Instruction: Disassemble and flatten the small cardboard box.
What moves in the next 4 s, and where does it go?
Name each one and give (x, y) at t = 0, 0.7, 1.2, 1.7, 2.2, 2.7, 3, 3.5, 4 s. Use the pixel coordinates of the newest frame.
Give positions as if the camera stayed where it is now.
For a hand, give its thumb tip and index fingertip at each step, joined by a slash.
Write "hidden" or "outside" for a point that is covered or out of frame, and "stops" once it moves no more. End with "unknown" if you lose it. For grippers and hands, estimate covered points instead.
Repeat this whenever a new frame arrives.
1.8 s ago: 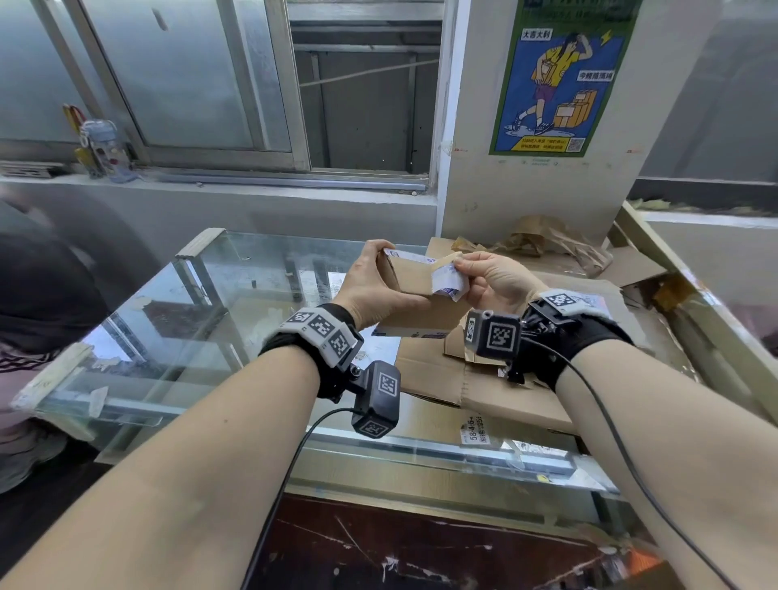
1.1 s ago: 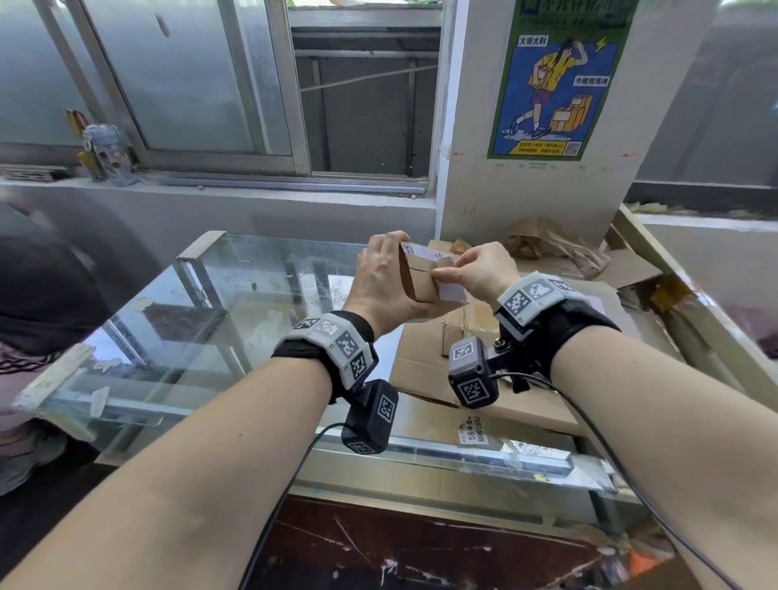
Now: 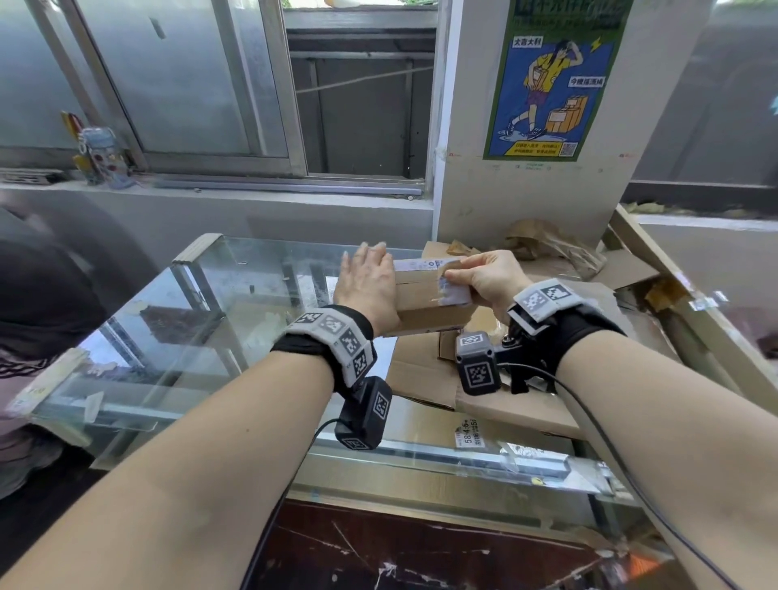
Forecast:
left hand: (398, 310)/(390, 247) (423, 313)/(397, 255) (434, 318)/(398, 266) (435, 315)/(397, 272) (436, 305)/(397, 268) (427, 312)/(394, 264) (430, 310)/(395, 265) (438, 304)/(394, 263) (450, 297)/(410, 266)
right hand: (441, 278)/(446, 275) (439, 261)/(438, 257) (440, 259)/(439, 254) (438, 258)/(440, 275) (417, 270)/(437, 285) (432, 259)/(436, 280) (432, 264)/(433, 283) (445, 264)/(445, 266) (451, 241)/(444, 254)

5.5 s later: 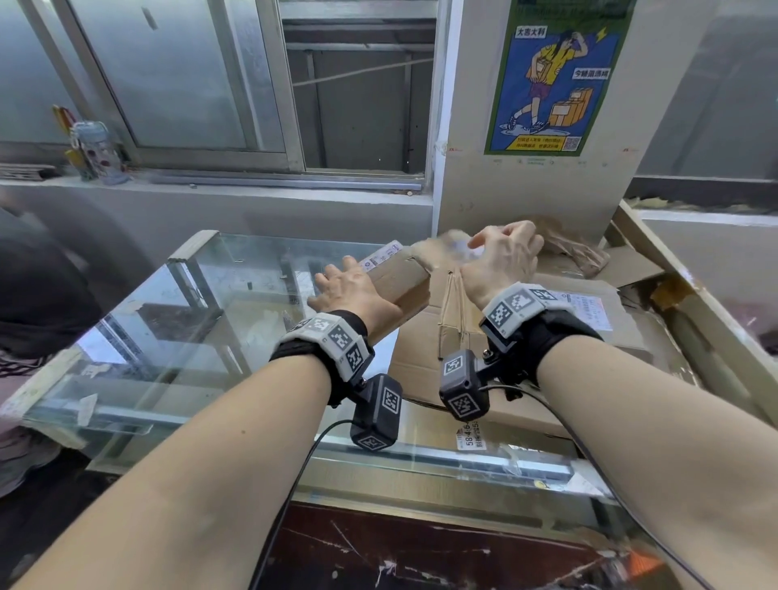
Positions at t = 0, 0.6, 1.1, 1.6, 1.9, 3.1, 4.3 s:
small cardboard box: (396, 286) (423, 282) (432, 287) (432, 290) (429, 284) (429, 285) (412, 274)
left hand: (399, 310)/(355, 273) (431, 297)/(393, 268) (401, 299)/(407, 264) (412, 285)/(412, 268) (403, 266)/(408, 281) (402, 255)/(404, 261) (377, 300)/(373, 280)
right hand: (471, 255)/(473, 248) (446, 268)/(447, 244) (457, 264)/(472, 258) (454, 253)/(485, 261) (467, 273)/(480, 255) (477, 280)/(473, 284) (460, 247)/(454, 265)

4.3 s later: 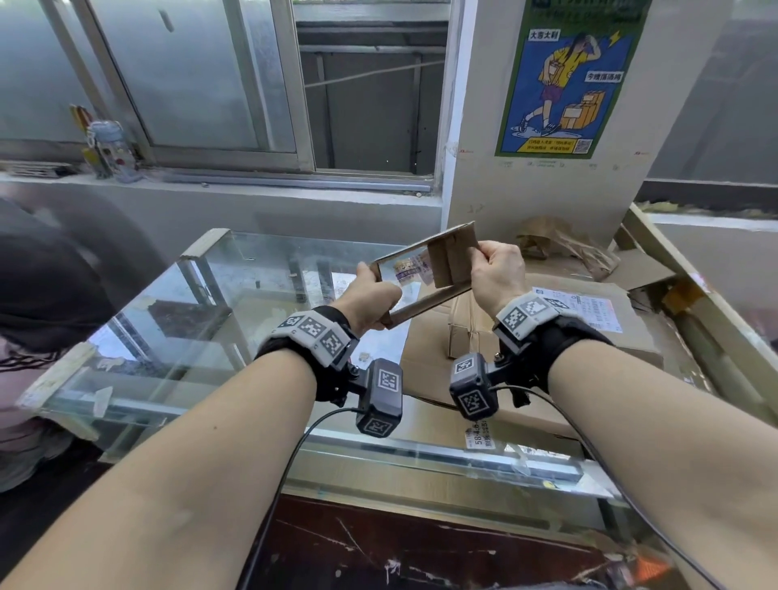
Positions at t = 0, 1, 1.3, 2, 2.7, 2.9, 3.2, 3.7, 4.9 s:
small cardboard box: (424, 273) (431, 270) (432, 274) (504, 299) (555, 324) (549, 328) (548, 328) (561, 318) (544, 329)
stack of flattened cardboard: (540, 346) (540, 346) (540, 346) (540, 346) (540, 346) (540, 346) (540, 346) (533, 338) (556, 317)
left hand: (390, 298)/(385, 278) (397, 251)/(391, 277) (406, 275)/(397, 282) (487, 327)/(478, 319) (510, 317)/(494, 309) (487, 320)/(462, 315) (448, 341)/(408, 338) (450, 359)/(416, 380) (553, 352)/(563, 366)
right hand: (472, 247)/(466, 264) (484, 256)/(477, 250) (511, 235)/(479, 262) (521, 292)/(526, 288) (590, 334)/(584, 318) (584, 339)/(576, 321) (587, 345)/(584, 330) (586, 350)/(577, 323) (578, 380)/(558, 363)

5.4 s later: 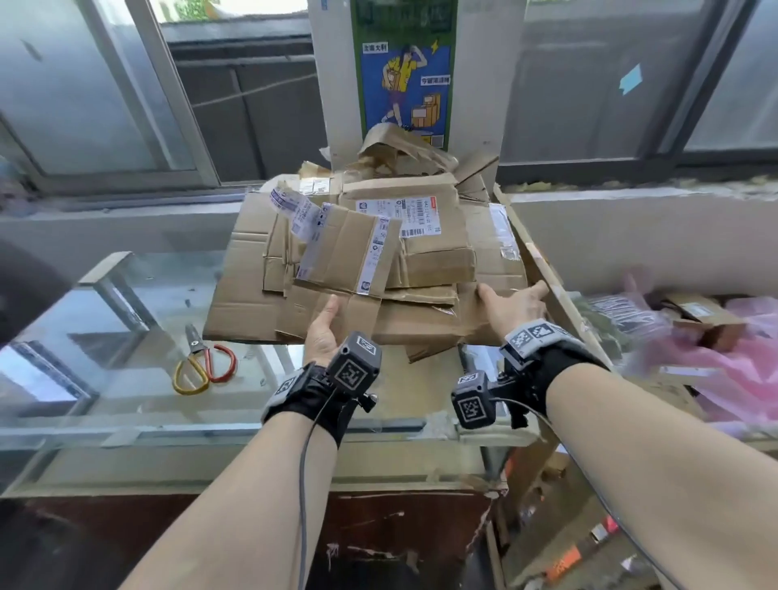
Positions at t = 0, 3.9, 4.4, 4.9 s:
small cardboard box: (342, 265) hidden hidden outside
stack of flattened cardboard: (383, 253) hidden hidden outside

